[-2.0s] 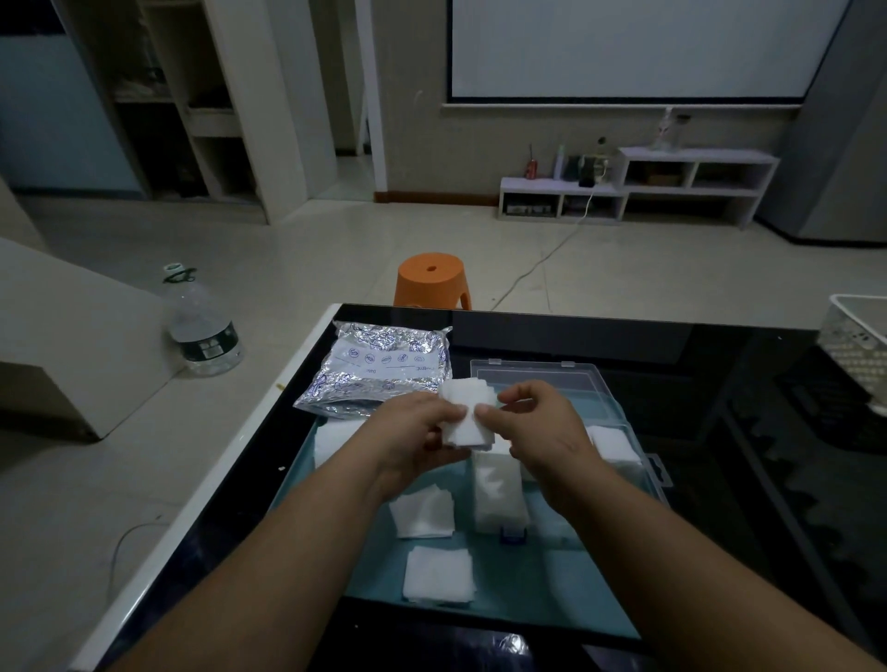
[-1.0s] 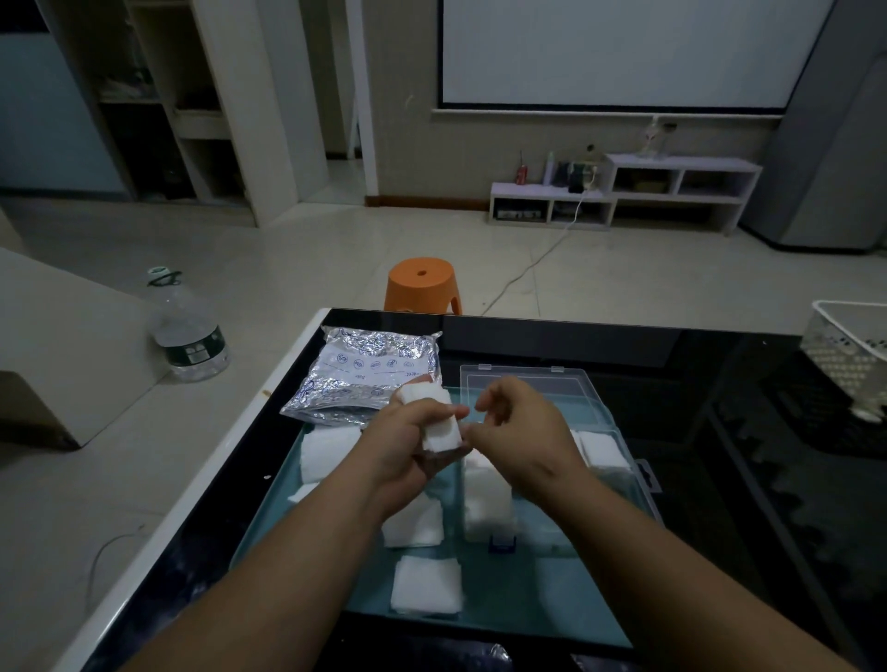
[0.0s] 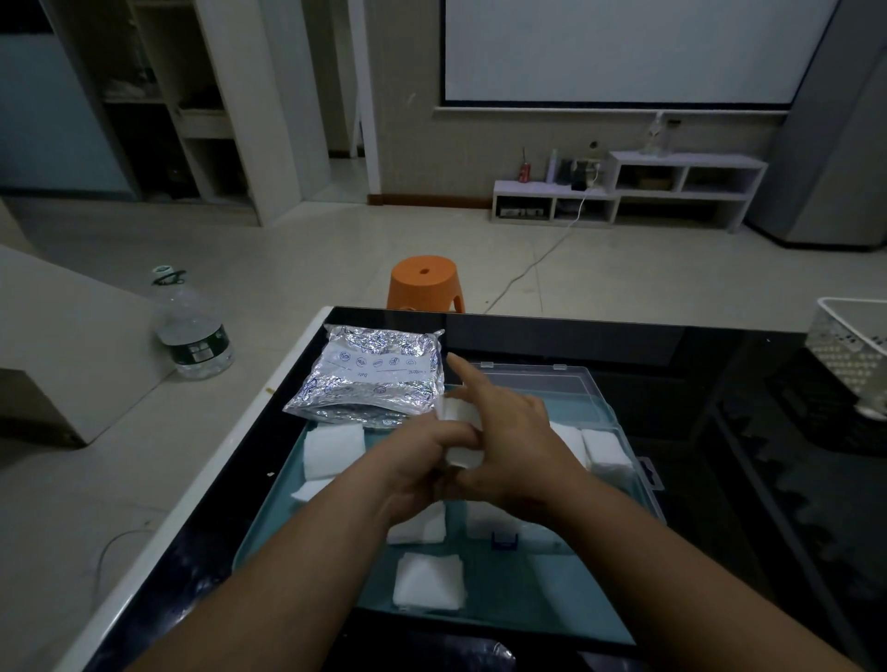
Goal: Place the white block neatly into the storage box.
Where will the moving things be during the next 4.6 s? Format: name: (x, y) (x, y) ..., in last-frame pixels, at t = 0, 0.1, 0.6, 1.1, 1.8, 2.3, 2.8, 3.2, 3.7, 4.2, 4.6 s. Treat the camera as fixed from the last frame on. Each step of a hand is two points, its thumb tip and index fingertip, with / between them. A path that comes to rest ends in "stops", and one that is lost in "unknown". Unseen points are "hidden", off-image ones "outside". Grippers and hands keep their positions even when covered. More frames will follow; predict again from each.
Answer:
stack of white cotton pads: (460, 430) (460, 429) (463, 421) (480, 441) (469, 439) (475, 428) (478, 428) (480, 433) (483, 433) (480, 434) (471, 419)
left hand: (486, 449)/(500, 414) (484, 449)/(500, 417) (482, 427)/(498, 414) (502, 456)/(505, 428) (473, 445)/(472, 439) (474, 439)/(474, 424) (469, 445)/(477, 425) (468, 440)/(472, 426) (479, 446)/(483, 433) (469, 413)/(479, 421) (464, 422)/(467, 419)
right hand: (438, 470)/(448, 345) (435, 473)/(445, 344) (442, 456)/(462, 337) (471, 398)/(471, 402) (553, 344)/(550, 349) (505, 388)/(505, 366) (487, 405)/(496, 388) (489, 403)/(491, 389) (494, 399)/(490, 384) (490, 403)/(488, 386) (501, 383)/(508, 394)

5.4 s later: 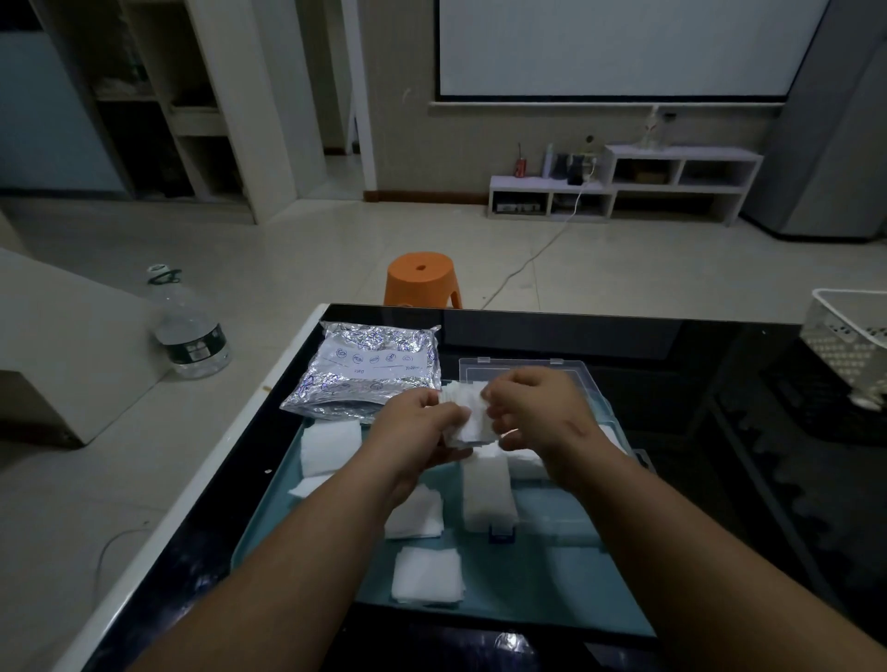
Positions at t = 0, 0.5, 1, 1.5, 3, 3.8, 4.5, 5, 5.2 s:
stack of white cotton pads: (468, 413) (470, 414) (482, 417) (517, 432) (539, 499) stops
left hand: (466, 413)/(462, 412) (476, 422)/(473, 407) (479, 428)/(469, 390) (505, 433)/(488, 409) (522, 486)/(518, 469) (514, 472)/(520, 460) (423, 508)/(409, 487) (395, 520)/(388, 509) (407, 506)/(396, 502)
right hand: (488, 393)/(482, 401) (495, 407)/(471, 406) (486, 395)/(506, 382) (530, 423)/(533, 411) (534, 487)/(534, 483) (539, 487)/(526, 471) (488, 457)/(479, 459) (427, 525)/(421, 501) (413, 578)/(425, 531)

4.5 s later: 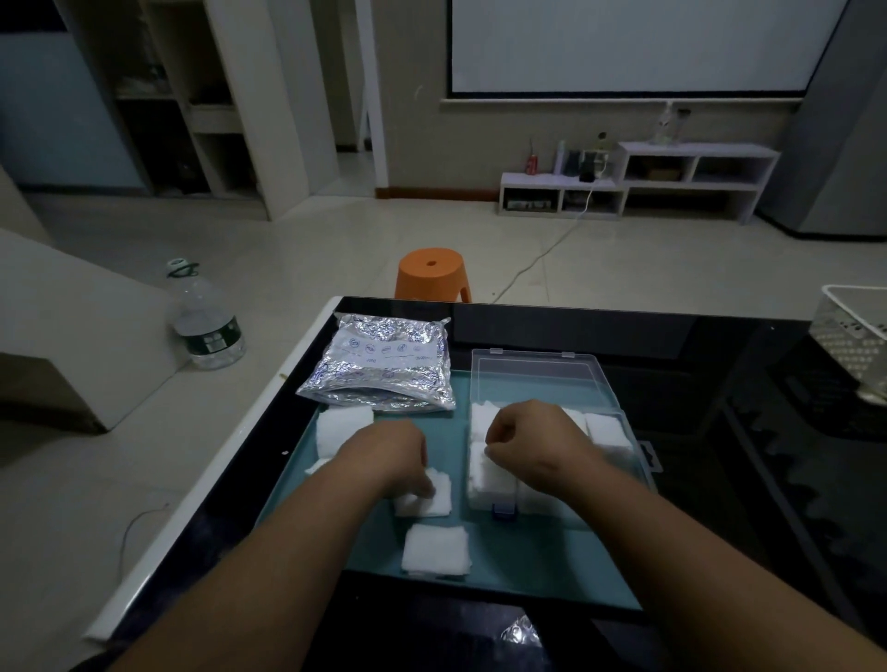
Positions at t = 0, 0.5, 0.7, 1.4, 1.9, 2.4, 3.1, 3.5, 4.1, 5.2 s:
stack of white cotton pads: (424, 495) (419, 501) (417, 492) (412, 477) (411, 414) (476, 395) (497, 382) (488, 380) (468, 385) (496, 402)
stack of white cotton pads: (437, 550) (437, 550) (433, 548) (430, 547) (466, 436) (514, 393) (496, 389) (486, 391) (465, 392) (489, 413)
left hand: (432, 489)/(418, 470) (405, 500)/(398, 490) (416, 487)/(406, 483) (409, 472)/(403, 462) (408, 430)/(417, 404) (462, 415)/(460, 396) (473, 412)/(482, 386) (451, 340)/(497, 370) (482, 392)/(487, 376) (506, 422)/(508, 370)
right hand: (494, 440)/(486, 443) (436, 503)/(430, 482) (422, 551)/(434, 510) (436, 540)/(441, 515) (462, 437)/(469, 426) (523, 397)/(518, 387) (501, 406)/(514, 396) (501, 408)/(529, 391) (488, 404)/(516, 396) (473, 446)/(474, 333)

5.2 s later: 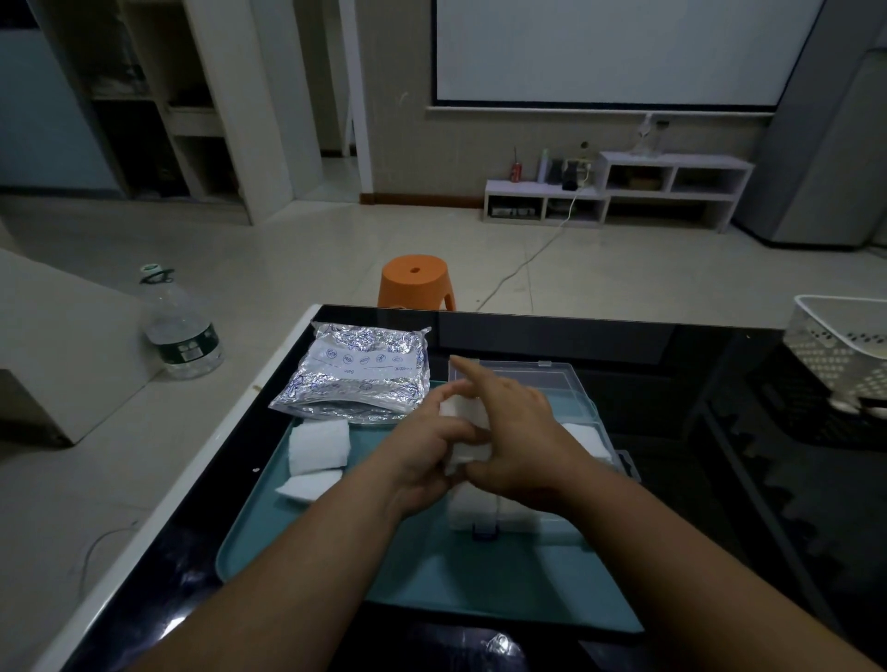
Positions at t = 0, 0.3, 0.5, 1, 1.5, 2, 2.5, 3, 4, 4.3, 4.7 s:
stack of white cotton pads: (463, 427) (436, 417) (442, 408) (458, 437) (469, 445) (471, 450) (471, 448) (505, 434) (518, 453) (511, 451) (508, 477)
stack of white cotton pads: (467, 427) (440, 414) (446, 405) (459, 434) (469, 442) (471, 447) (471, 445) (505, 433) (518, 452) (511, 449) (508, 474)
left hand: (483, 437)/(486, 383) (431, 375)/(448, 373) (426, 376)/(447, 369) (436, 433)/(456, 410) (443, 426)/(457, 414) (445, 421)/(455, 412) (446, 410)/(455, 415) (488, 427)/(482, 393) (476, 433)/(474, 439) (502, 453)/(489, 427) (501, 467)/(492, 450)
right hand: (450, 463)/(451, 346) (475, 401)/(483, 379) (448, 412)/(461, 411) (475, 451)/(473, 433) (474, 467)/(471, 429) (478, 476)/(475, 447) (471, 459)/(471, 446) (512, 431)/(519, 403) (530, 459)/(526, 452) (524, 463)/(523, 456) (522, 482)/(519, 476)

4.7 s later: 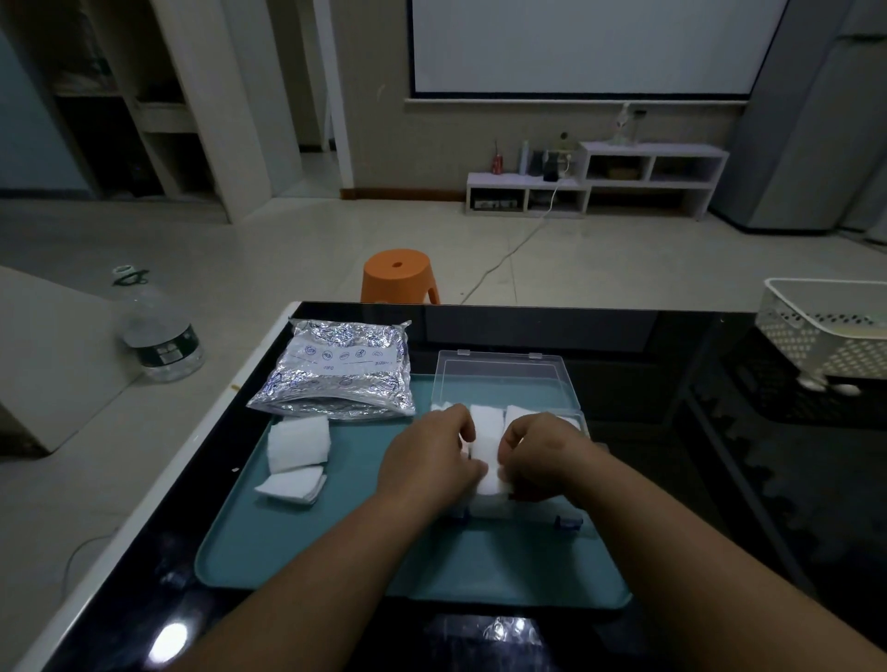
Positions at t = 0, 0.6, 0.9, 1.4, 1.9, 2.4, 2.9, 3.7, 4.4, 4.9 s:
stack of white cotton pads: (292, 484) (292, 484) (292, 484) (292, 484) (292, 484) (292, 484) (292, 484) (292, 484) (274, 517) (277, 514)
left hand: (481, 456)/(471, 440) (478, 463)/(475, 437) (482, 467)/(476, 444) (479, 469)/(471, 442) (471, 465)/(466, 437) (464, 451)/(466, 431) (378, 423)/(386, 409) (287, 450)/(309, 408) (297, 470)/(296, 466) (295, 455)/(302, 441)
right hand: (501, 470)/(498, 464) (487, 472)/(479, 447) (497, 474)/(480, 453) (489, 472)/(488, 463) (497, 452)/(479, 447) (487, 437)/(485, 433) (449, 420)/(445, 420) (349, 472)/(337, 452) (279, 539)/(315, 512) (301, 523)/(306, 503)

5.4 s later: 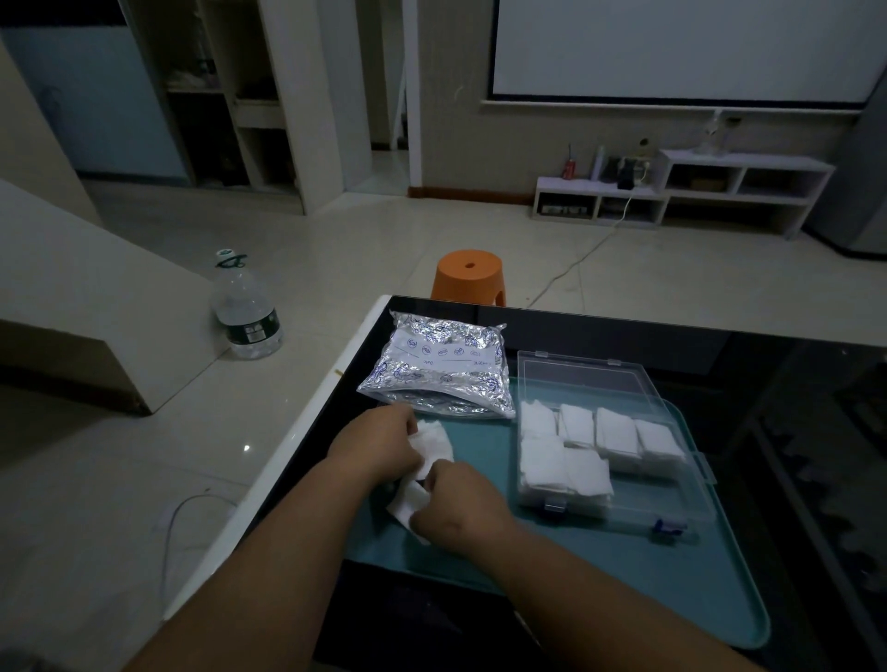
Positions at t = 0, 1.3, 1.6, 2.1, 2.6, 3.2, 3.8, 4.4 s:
stack of white cotton pads: (430, 443) (535, 405) (573, 409) (570, 395) (544, 402) (567, 408) (569, 413) (570, 425)
stack of white cotton pads: (410, 504) (568, 414) (585, 410) (577, 394) (549, 401) (573, 409) (575, 414) (574, 426)
left hand: (413, 453)/(415, 436) (530, 416)/(528, 406) (553, 414)/(570, 407) (561, 368)/(568, 382) (558, 399)/(548, 368) (597, 435)/(583, 370) (587, 434)/(602, 405) (577, 424)/(591, 412)
right hand: (415, 505)/(427, 481) (577, 427)/(575, 414) (585, 418)/(593, 411) (576, 418)/(590, 397) (579, 409)/(594, 393) (555, 446)/(562, 338) (549, 459)/(558, 340) (551, 453)/(556, 341)

